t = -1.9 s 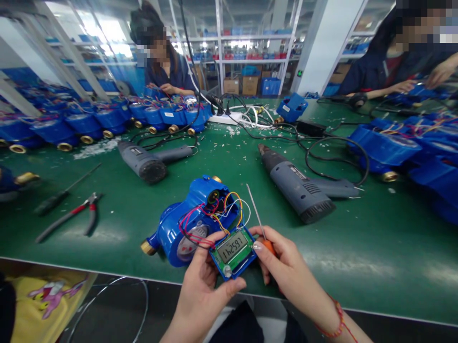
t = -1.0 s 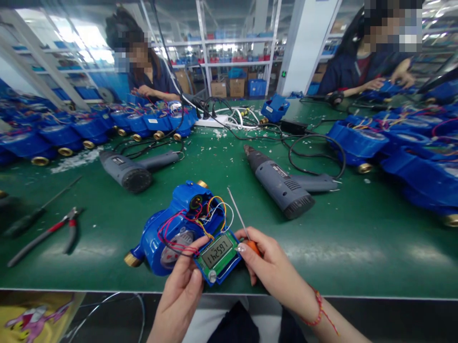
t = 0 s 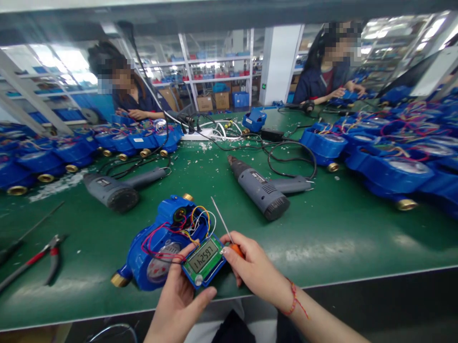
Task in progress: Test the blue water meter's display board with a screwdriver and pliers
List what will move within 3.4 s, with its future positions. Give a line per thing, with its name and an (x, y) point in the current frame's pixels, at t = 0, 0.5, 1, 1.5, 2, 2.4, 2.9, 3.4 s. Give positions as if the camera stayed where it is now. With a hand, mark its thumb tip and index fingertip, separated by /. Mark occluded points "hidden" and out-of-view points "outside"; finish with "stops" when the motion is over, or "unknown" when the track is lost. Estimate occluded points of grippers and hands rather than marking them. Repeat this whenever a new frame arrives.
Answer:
orange-handled screwdriver: (231, 240) (232, 241) (232, 240) (233, 241) (233, 242) (232, 250) (231, 253) (230, 253)
left hand: (217, 282)/(194, 246) (186, 268)/(194, 243) (188, 270)/(194, 242) (179, 269)/(191, 245) (185, 266)/(191, 245) (183, 264)/(190, 244) (174, 273)/(184, 246) (180, 273)/(182, 244)
right hand: (222, 249)/(218, 251) (223, 249)/(219, 250) (222, 250)/(219, 250) (222, 248)/(220, 251) (222, 249)/(222, 254) (220, 258)/(225, 262) (215, 258)/(222, 260) (217, 262)/(224, 264)

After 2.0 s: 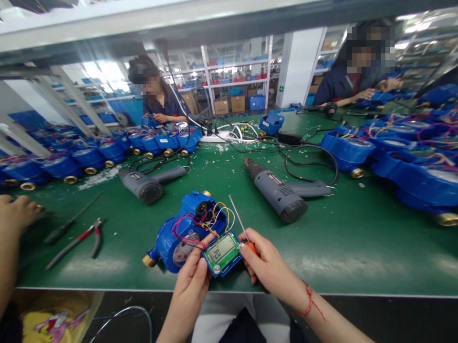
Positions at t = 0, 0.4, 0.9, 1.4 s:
orange-handled screwdriver: (248, 239) (247, 246) stops
left hand: (204, 255)/(209, 237) (202, 253)/(208, 236) (195, 260)/(203, 237) (199, 261)/(201, 235)
right hand: (238, 244)/(237, 249) (236, 252)/(240, 256) (232, 251)/(237, 254) (234, 254)/(239, 258)

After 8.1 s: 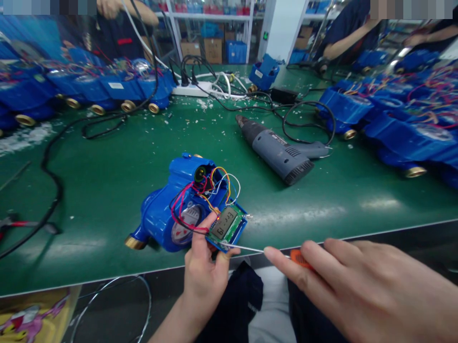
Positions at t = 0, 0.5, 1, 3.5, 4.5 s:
green LCD display board in blue frame: (227, 226) (226, 225) (225, 221) (221, 187) (251, 225)
orange-handled screwdriver: (286, 255) (286, 258) (283, 270) (298, 234) (272, 212)
blue water meter body with brass fittings: (178, 206) (178, 206) (178, 206) (169, 190) (183, 212)
left hand: (229, 241)/(208, 210) (230, 240)/(209, 209) (234, 238)/(213, 209) (232, 213)/(204, 204) (265, 239)/(241, 211)
right hand: (311, 276)/(270, 254) (330, 284)/(269, 256) (296, 281)/(252, 268) (298, 241)/(292, 232) (268, 229)/(254, 204)

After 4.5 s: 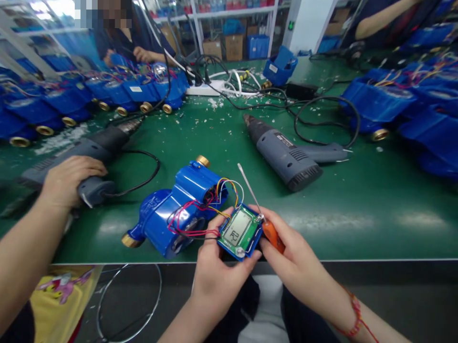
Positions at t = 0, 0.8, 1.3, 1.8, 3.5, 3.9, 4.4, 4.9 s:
green LCD display board in blue frame: (240, 232) (225, 227) (226, 227) (225, 225) stops
orange-handled screwdriver: (265, 221) (279, 275) (288, 277) (284, 272) (287, 260) (277, 273) stops
left hand: (255, 249)/(232, 216) (242, 244)/(216, 210) (232, 249)/(214, 208) (230, 245)/(211, 206) (225, 242)/(218, 205) (224, 242)/(216, 201) (224, 242)/(215, 203) (223, 242)/(218, 205)
right hand: (259, 238)/(246, 211) (325, 286)/(281, 271) (346, 296)/(282, 270) (327, 292)/(268, 272) (316, 286)/(263, 258) (327, 298)/(257, 266) (311, 292)/(254, 270) (304, 292)/(252, 266)

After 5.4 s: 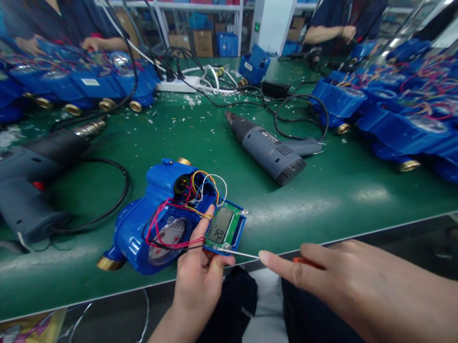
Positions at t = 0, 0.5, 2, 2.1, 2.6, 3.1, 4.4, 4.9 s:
orange-handled screwdriver: (285, 262) (284, 261) (275, 268) (274, 268) (267, 265) (263, 268) (260, 273) (278, 263)
left hand: (222, 248)/(212, 210) (226, 245)/(209, 204) (234, 246)/(211, 205) (233, 245)/(212, 204) (234, 245)/(212, 204) (236, 246)/(212, 207) (237, 242)/(198, 208) (236, 242)/(202, 212)
right hand: (335, 281)/(263, 255) (325, 282)/(262, 257) (316, 281)/(261, 258) (312, 281)/(259, 259) (294, 275)/(253, 257) (287, 276)/(250, 260) (267, 283)/(241, 261) (292, 273)/(263, 258)

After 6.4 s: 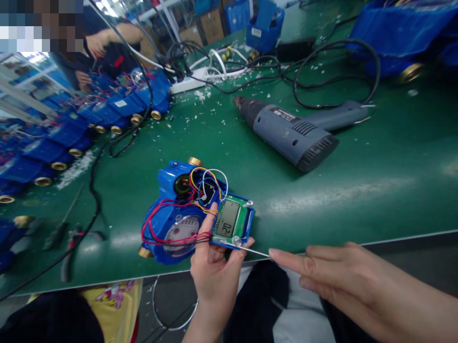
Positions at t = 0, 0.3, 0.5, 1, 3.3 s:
orange-handled screwdriver: (290, 263) (285, 276) (289, 283) (282, 280) hidden
right hand: (312, 267)/(267, 258) (311, 288)/(267, 267) (305, 295)/(271, 269) (301, 292)/(263, 272) unknown

